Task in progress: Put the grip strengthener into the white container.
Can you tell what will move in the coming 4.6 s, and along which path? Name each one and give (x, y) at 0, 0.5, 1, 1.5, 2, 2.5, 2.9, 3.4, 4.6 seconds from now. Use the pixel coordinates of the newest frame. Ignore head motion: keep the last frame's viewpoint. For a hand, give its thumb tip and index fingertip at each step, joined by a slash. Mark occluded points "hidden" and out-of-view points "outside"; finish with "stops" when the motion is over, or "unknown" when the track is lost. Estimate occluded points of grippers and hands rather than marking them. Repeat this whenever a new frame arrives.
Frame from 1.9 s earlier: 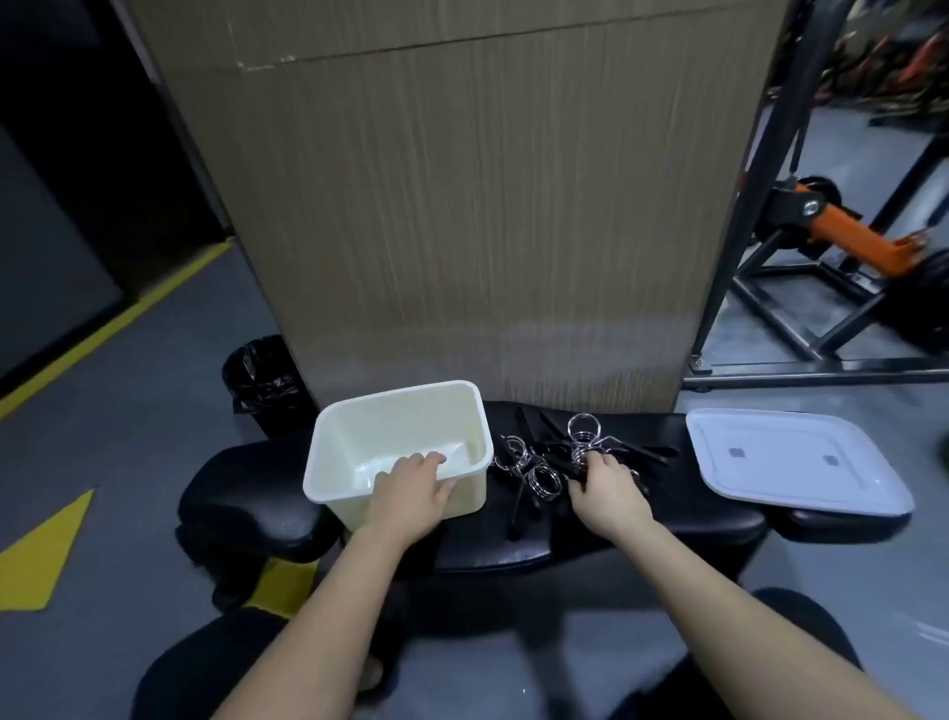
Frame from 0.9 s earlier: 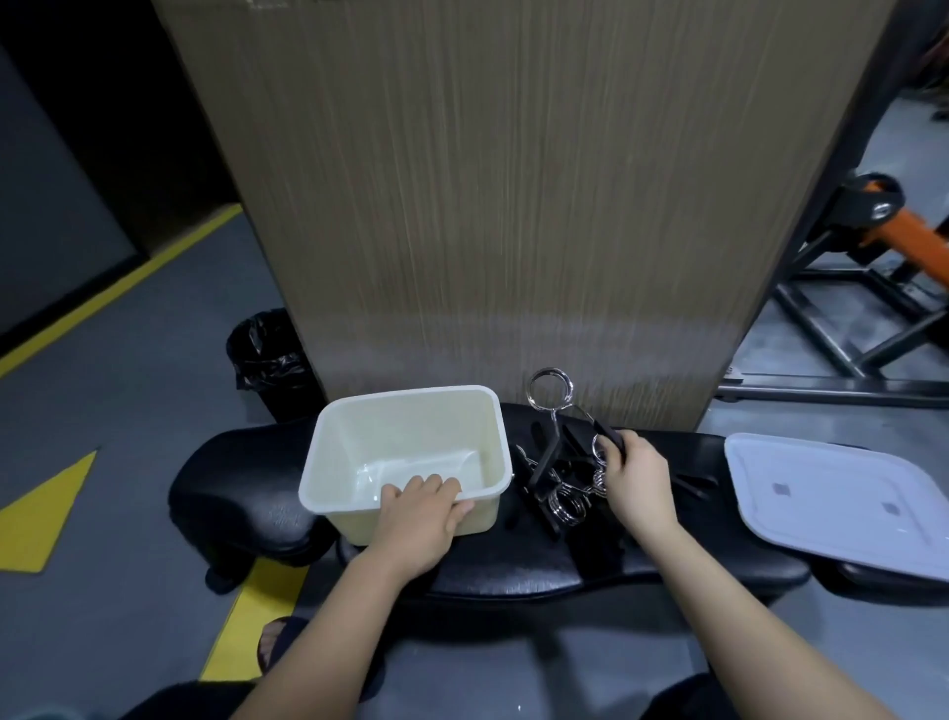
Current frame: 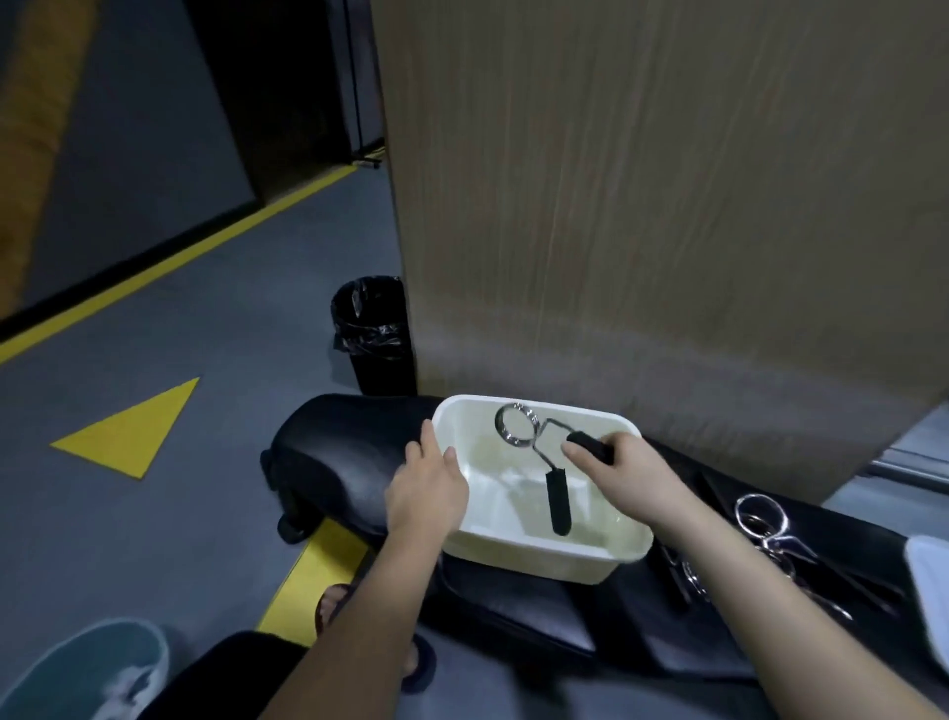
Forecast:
spring grip strengthener with black handles: (543, 442) (497, 485) (499, 507) (508, 521) stops
spring grip strengthener with black handles: (703, 564) (703, 564) (703, 564) (703, 564) (702, 566) (742, 452) (593, 464) (543, 504) (531, 485)
left hand: (445, 446)/(421, 418) (448, 446)/(423, 416) (446, 452)/(424, 418) (464, 455)/(427, 417) (471, 466)/(420, 431) (471, 465)/(421, 428) (452, 476)/(413, 431) (461, 468)/(420, 426) (462, 491)/(417, 436)
right hand: (571, 440)/(599, 471) (518, 507)/(524, 511) (528, 526)/(528, 533) (710, 509)/(701, 495) (699, 498)/(696, 498) (832, 406)/(801, 423) (675, 407)/(666, 420) (562, 452)/(556, 462) (541, 525)/(552, 515)

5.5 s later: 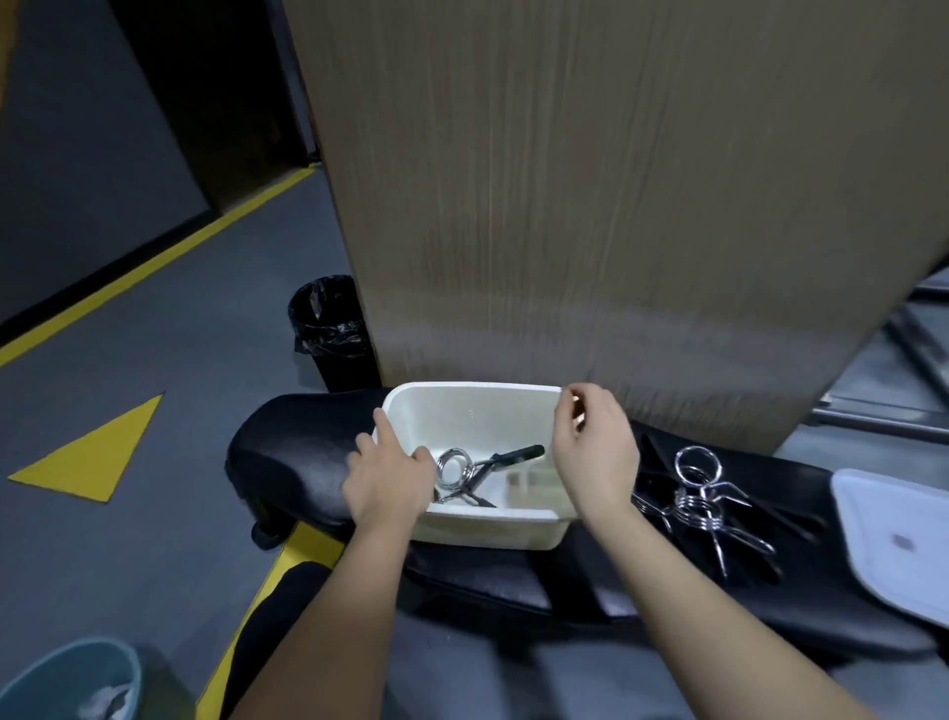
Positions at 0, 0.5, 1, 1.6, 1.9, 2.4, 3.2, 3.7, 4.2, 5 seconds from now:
spring grip strengthener with black handles: (647, 508) (647, 508) (634, 469) (528, 395) (478, 458) (467, 459) (446, 491) (456, 465) stops
spring grip strengthener with one bare handle: hidden hidden hidden hidden (648, 511) (648, 511) (648, 511) (648, 511) (648, 511) (614, 494)
left hand: (410, 448)/(370, 408) (407, 450)/(369, 411) (407, 450)/(372, 413) (406, 449)/(366, 412) (404, 449)/(366, 411) (404, 450)/(367, 408) (402, 472)/(357, 423) (404, 449)/(368, 411) (410, 449)/(370, 412) (412, 448)/(372, 412)
right hand: (571, 396)/(567, 399) (603, 532)/(616, 543) (636, 477)/(629, 498) (575, 431)/(571, 425) (523, 480)/(521, 473) (496, 472)/(493, 469) (486, 509)/(482, 505) (476, 486)/(474, 488) (582, 463)/(584, 428) (636, 534)/(634, 522)

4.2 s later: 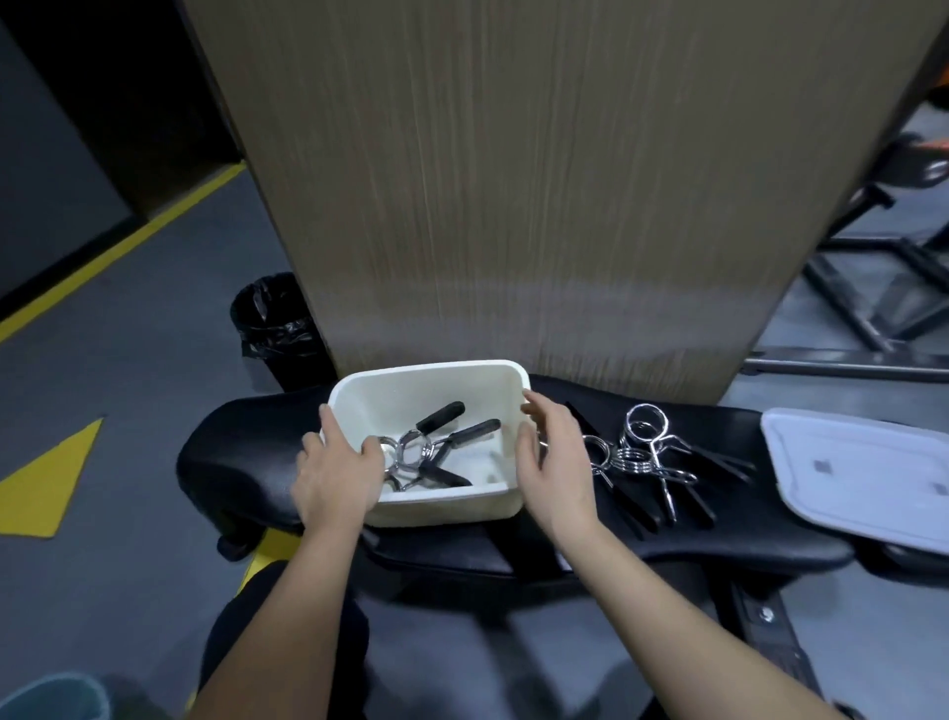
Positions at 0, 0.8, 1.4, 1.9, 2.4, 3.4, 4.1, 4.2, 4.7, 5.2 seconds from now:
spring grip strengthener with one bare handle: (602, 469) (567, 457) (560, 361) (420, 442) (427, 458) (432, 456) (432, 456) (432, 456) (432, 456) hidden
spring grip strengthener with one bare handle: (624, 457) (624, 457) (624, 457) (624, 457) (624, 457) (591, 478) (577, 359) (536, 363) (466, 396) (451, 431)
left hand: (361, 436)/(317, 404) (363, 435)/(319, 405) (363, 438)/(317, 406) (347, 427)/(315, 403) (356, 419)/(318, 404) stops
right hand: (526, 428)/(526, 394) (588, 490)/(586, 480) (576, 398)/(566, 396) (441, 461)/(428, 454) (426, 465)/(449, 482) (591, 510)/(605, 508) (574, 405)/(567, 409) (551, 409)/(543, 418) (489, 430)/(508, 442) (509, 434)/(499, 438)

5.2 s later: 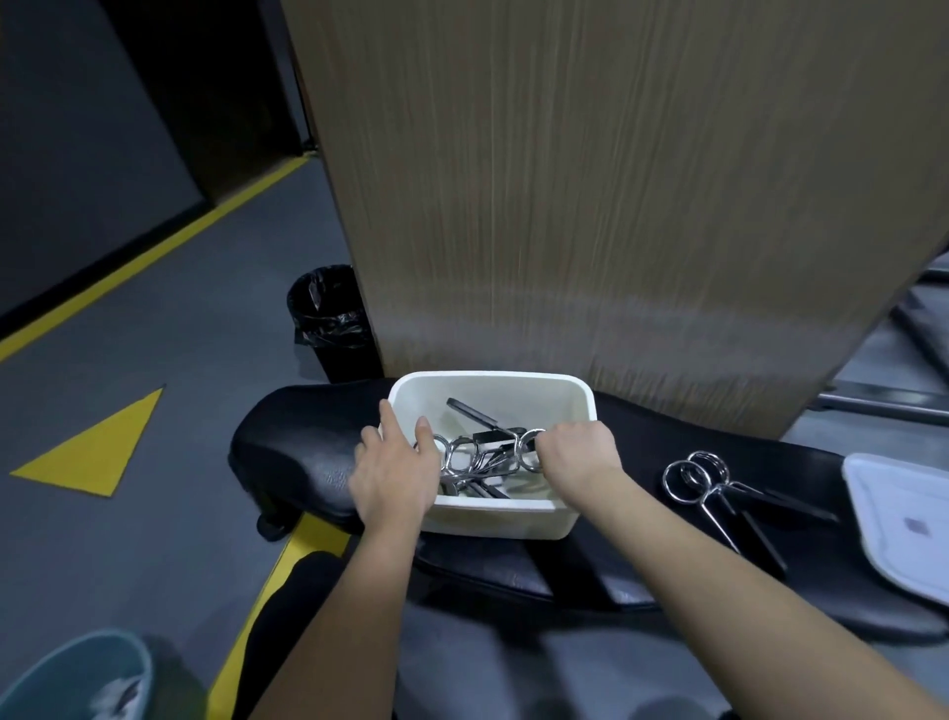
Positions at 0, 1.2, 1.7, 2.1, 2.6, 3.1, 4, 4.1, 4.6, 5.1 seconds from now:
spring grip strengthener with one bare handle: (507, 442) (504, 480) (504, 480) (504, 480) (504, 480) hidden hidden hidden hidden hidden
spring grip strengthener with one bare handle: (704, 503) (704, 503) (704, 503) (691, 502) (648, 385) (634, 405) (553, 451) (538, 449) (524, 444) (533, 464)
left hand: (415, 417)/(376, 399) (420, 418)/(379, 399) (423, 429)/(381, 401) (432, 442)/(384, 404) (440, 444)/(404, 398) (587, 493)/(597, 486) (501, 475)/(496, 467) (492, 471)/(486, 462) (488, 452)/(481, 448) (516, 493)/(493, 495)
right hand: (569, 453)/(557, 455) (555, 438)/(547, 426) (700, 561)/(724, 542) (706, 530)/(697, 523) (670, 424)/(650, 411) (665, 427)/(633, 413) (600, 419)/(601, 454) stops

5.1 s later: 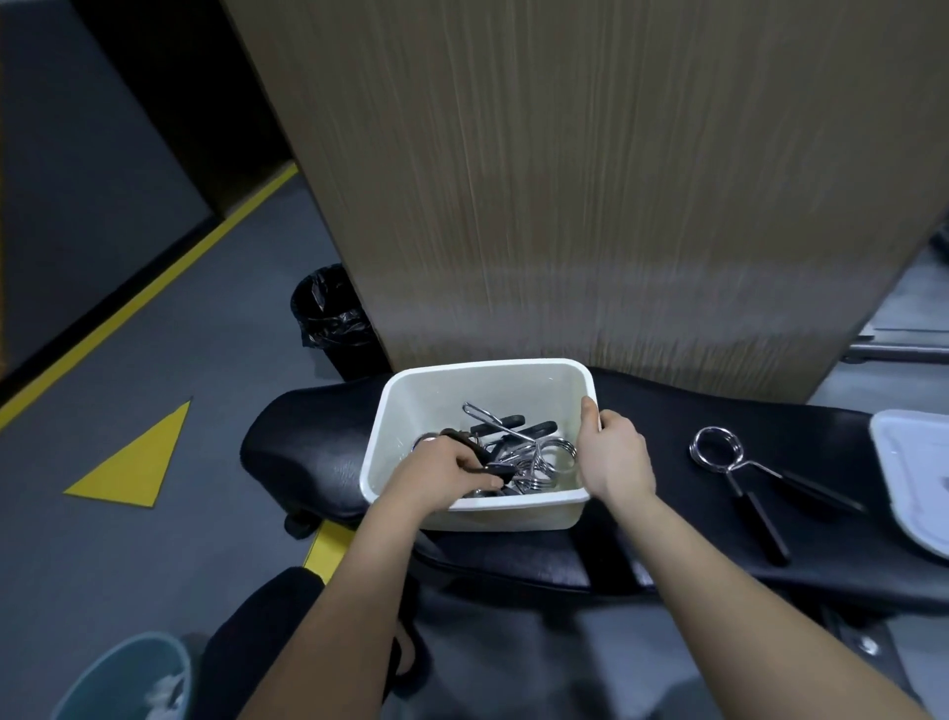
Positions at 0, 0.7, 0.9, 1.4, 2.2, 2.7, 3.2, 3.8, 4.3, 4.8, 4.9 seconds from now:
spring grip strengthener with black handles: (738, 469) (738, 469) (738, 469) (727, 479) (623, 414) (583, 483) (453, 381) (517, 439) (519, 435) (667, 428) (667, 428)
left hand: (505, 483)/(483, 486) (515, 453)/(486, 474) (531, 493)/(483, 492) (520, 478)/(468, 483) (507, 461)/(516, 427) (506, 513)/(506, 490) (412, 471)/(399, 468) (466, 466)/(461, 460) (487, 469)/(460, 490) (523, 521)/(496, 483) (495, 513)/(501, 475)
right hand: (592, 397)/(589, 443) (594, 399)/(597, 452) (637, 409)/(621, 436) (736, 523)/(742, 520) (635, 427)/(631, 415) (551, 491)/(548, 402) (589, 415)/(623, 389) (591, 425)/(588, 415) (589, 422)/(588, 411) (590, 429)/(578, 415) (589, 429)/(574, 422)

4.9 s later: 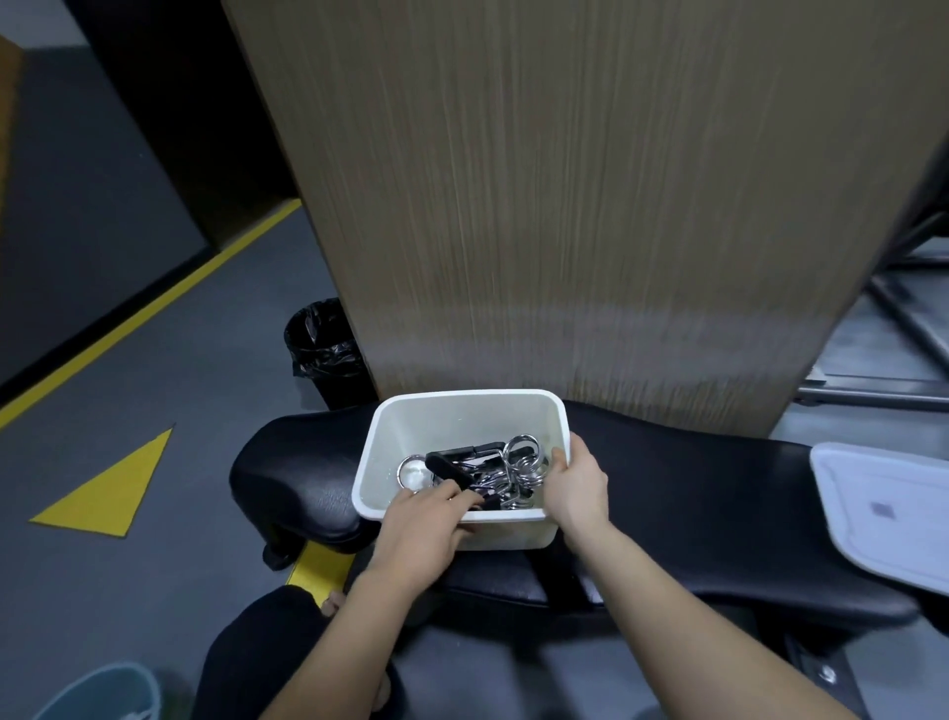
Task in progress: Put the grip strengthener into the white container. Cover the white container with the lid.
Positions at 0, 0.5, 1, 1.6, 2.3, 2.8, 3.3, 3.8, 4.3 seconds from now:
white plastic container: (463, 468) (616, 461) (628, 457) (631, 466) (658, 513) stops
white plastic lid: (887, 514) (887, 514) (887, 514) outside (745, 261) (653, 416) (623, 453) (617, 440) (615, 442)
left hand: (475, 529)/(482, 493) (600, 506)/(625, 488) (608, 509)/(627, 487) (610, 512)/(627, 491) (593, 353)/(548, 331) (532, 426)/(523, 430) (518, 466)/(498, 477) (545, 431)/(522, 399) (550, 429)/(523, 397)
right hand: (561, 451)/(548, 445) (720, 452)/(703, 450) (797, 532)/(829, 514) (813, 576)/(815, 574) (884, 331)/(852, 323) (736, 453)/(747, 445) (718, 455)/(731, 469) (698, 422)/(702, 396) (703, 434)/(707, 403)

